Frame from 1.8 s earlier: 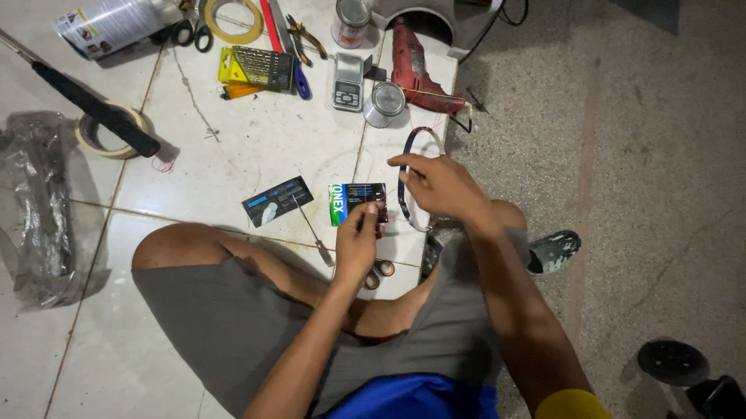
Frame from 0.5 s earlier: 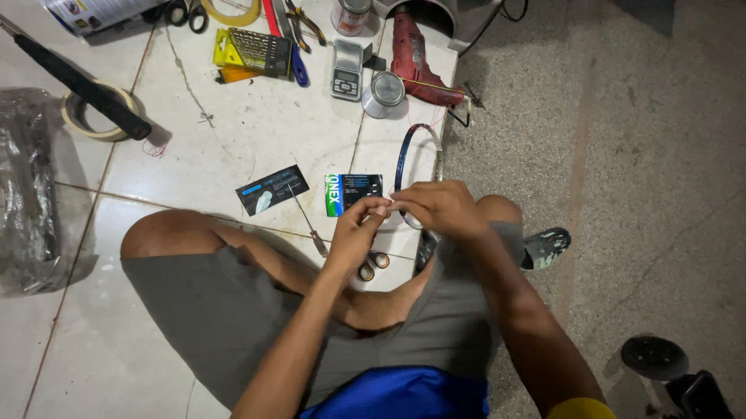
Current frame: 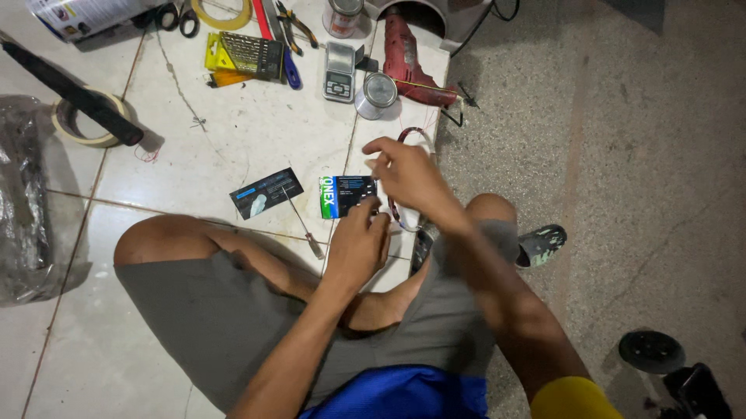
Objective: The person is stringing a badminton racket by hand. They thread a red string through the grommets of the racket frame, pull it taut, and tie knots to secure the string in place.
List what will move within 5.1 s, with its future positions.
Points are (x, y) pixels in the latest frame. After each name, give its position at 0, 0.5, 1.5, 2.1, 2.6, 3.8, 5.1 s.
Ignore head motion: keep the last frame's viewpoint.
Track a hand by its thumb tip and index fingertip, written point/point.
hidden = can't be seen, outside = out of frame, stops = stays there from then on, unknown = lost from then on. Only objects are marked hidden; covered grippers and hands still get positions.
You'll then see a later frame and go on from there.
blue, red and white badminton racket frame: (413, 178) (413, 178) (436, 179) (430, 174) (433, 182) (423, 182) (412, 178)
thin red racket string: (380, 191) (393, 227) (382, 206) (390, 199) (390, 205) (386, 197) (390, 190)
left hand: (387, 226)/(384, 221) (386, 232)/(380, 227) (371, 197)/(368, 193) (374, 189)/(371, 184) (371, 193)/(370, 189) (384, 181)/(365, 205) (389, 174)/(392, 176)
right hand: (378, 166)/(362, 152) (409, 217)/(401, 234) (397, 229)/(389, 226) (387, 238)/(377, 234) (392, 244)/(381, 240) (406, 232)/(406, 249) (394, 229)/(397, 225)

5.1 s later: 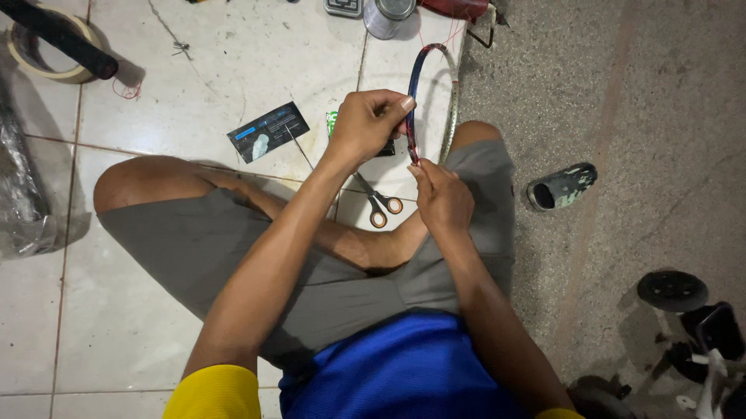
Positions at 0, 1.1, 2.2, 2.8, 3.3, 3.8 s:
thin red racket string: (408, 122) (405, 141) (406, 141) (418, 169) (400, 156) (397, 154)
left hand: (407, 102)/(410, 105) (398, 128)/(393, 135) (401, 130)/(388, 134) (410, 176)/(433, 162) (378, 159)/(385, 161) (393, 167)/(400, 161)
right hand: (411, 168)/(416, 164) (404, 195)/(428, 176) (424, 179)/(423, 209) (423, 207)/(433, 218) (433, 149)/(433, 141) (406, 156)/(398, 151)

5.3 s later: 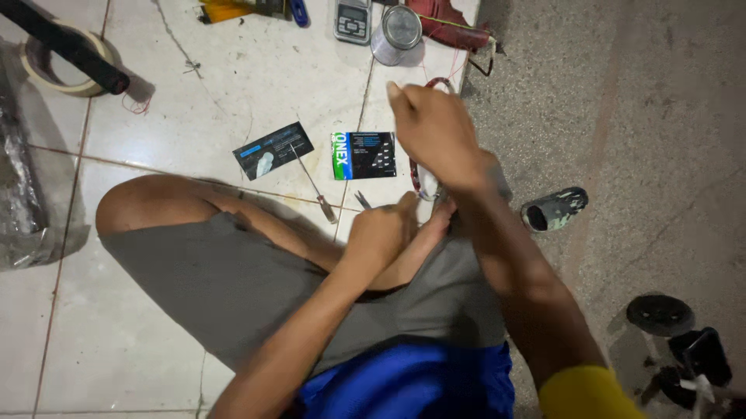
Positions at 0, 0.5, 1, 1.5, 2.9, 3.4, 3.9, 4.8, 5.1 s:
thin red racket string: (408, 166) (409, 173) (412, 174) (408, 177) (417, 156) (409, 183) (409, 200) (419, 192) (419, 174)
left hand: (414, 224)/(408, 207) (378, 151)/(401, 163) (403, 172)/(399, 166) (404, 178)/(385, 170) (392, 141)/(416, 128) (399, 198)/(405, 139) (396, 209)/(398, 206) (408, 189)/(419, 186) (399, 182)/(407, 183)
right hand: (391, 88)/(399, 118) (466, 203)/(453, 200) (425, 197)/(430, 220) (421, 196)/(430, 227) (431, 208)/(436, 179) (439, 210)/(452, 172) (417, 203)/(409, 219) (425, 219)/(427, 226) (476, 149)/(447, 149)

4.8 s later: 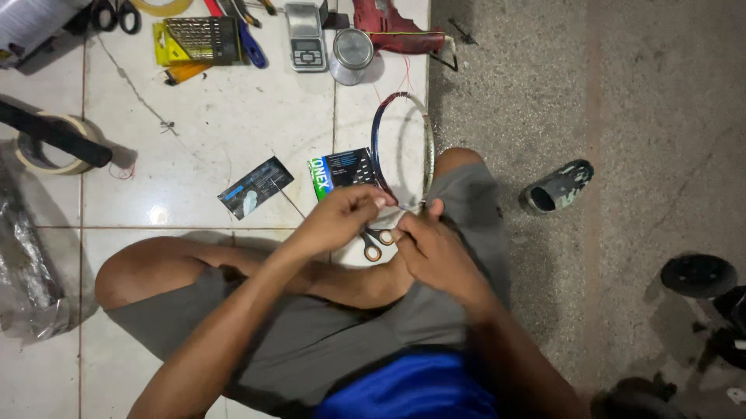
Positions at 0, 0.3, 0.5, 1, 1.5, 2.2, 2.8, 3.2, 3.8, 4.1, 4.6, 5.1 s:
thin red racket string: (390, 206) (386, 189) (378, 191) (378, 193) (378, 190) (377, 210) (380, 191) (377, 189) (384, 192) (382, 191) (382, 192) (378, 187)
left hand: (378, 205)/(390, 199) (368, 200)/(376, 199) (368, 195)/(374, 194) (370, 205)/(377, 202) (374, 246)/(381, 221) (356, 212)/(360, 177) (339, 157)/(359, 163) (367, 191)/(369, 183) (378, 194)/(368, 189) (376, 188)/(361, 187) (371, 187)/(353, 192) (363, 187)/(358, 193)
right hand: (400, 231)/(404, 238) (434, 156)/(409, 159) (388, 206)/(379, 187) (388, 201)/(378, 192) (371, 133)/(358, 149) (399, 230)/(411, 227) (411, 235)/(406, 238) (429, 211)/(424, 191) (404, 206)/(422, 231) (403, 205)/(418, 239) (405, 212)/(419, 246) (430, 217)/(425, 197)

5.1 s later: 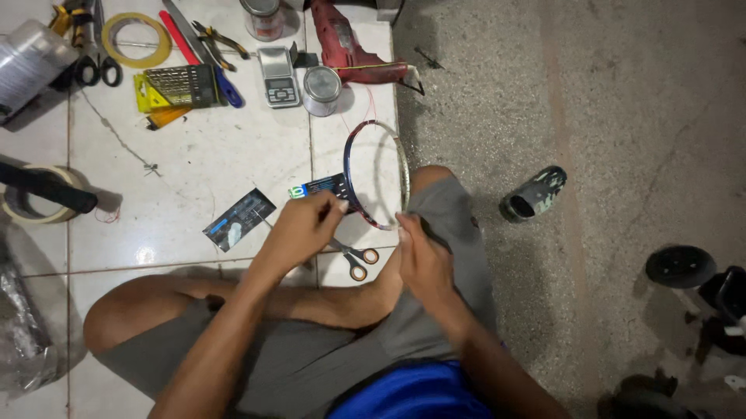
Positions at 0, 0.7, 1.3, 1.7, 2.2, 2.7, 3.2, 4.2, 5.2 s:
blue, red and white badminton racket frame: (377, 175) (374, 175) (374, 175) (374, 175) (373, 178) (375, 182) (373, 184) (390, 166) (377, 167)
thin red racket string: (354, 209) (355, 212) (351, 217) (360, 214) (353, 216) (361, 225) (350, 223) (334, 169) (360, 209)
left hand: (340, 211)/(336, 217) (343, 211)/(346, 213) (345, 225)/(348, 220) (348, 226)/(349, 218) (317, 196)/(341, 201) (354, 228)/(342, 227) (338, 231)/(322, 233) (264, 168)/(274, 167) (340, 214)/(345, 201)
right hand: (405, 233)/(399, 216) (373, 182)/(380, 158) (360, 216)/(354, 212) (395, 210)/(380, 196) (386, 227)/(398, 238) (383, 227)/(411, 240) (385, 229)/(410, 252) (406, 124)/(404, 113) (379, 232)/(385, 222)

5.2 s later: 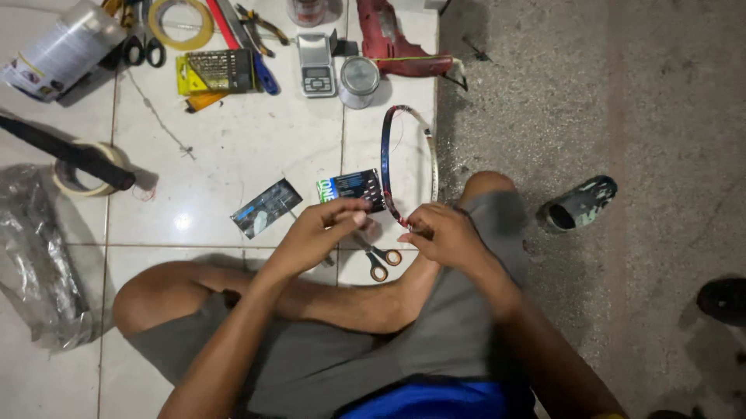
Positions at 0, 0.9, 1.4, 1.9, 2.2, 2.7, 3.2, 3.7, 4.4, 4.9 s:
thin red racket string: (385, 213) (370, 197) (360, 192) (388, 191) (378, 196) (375, 195) (378, 196) (383, 198) (388, 231) (357, 196)
left hand: (363, 218)/(369, 203) (321, 182)/(321, 209) (265, 164)/(286, 153) (361, 192)/(346, 193) (359, 191)/(341, 194) (352, 192)/(334, 203) (353, 187)/(334, 198) (350, 185)/(325, 201) (369, 225)/(392, 218) (339, 193)/(348, 202)
right hand: (403, 238)/(410, 227) (416, 216)/(410, 222) (423, 229)/(419, 227) (422, 192)/(430, 194) (392, 201)/(432, 223) (391, 199)/(433, 226) (402, 195)/(432, 218) (412, 203)/(444, 237) (384, 271)/(412, 274) (363, 194)/(360, 187)

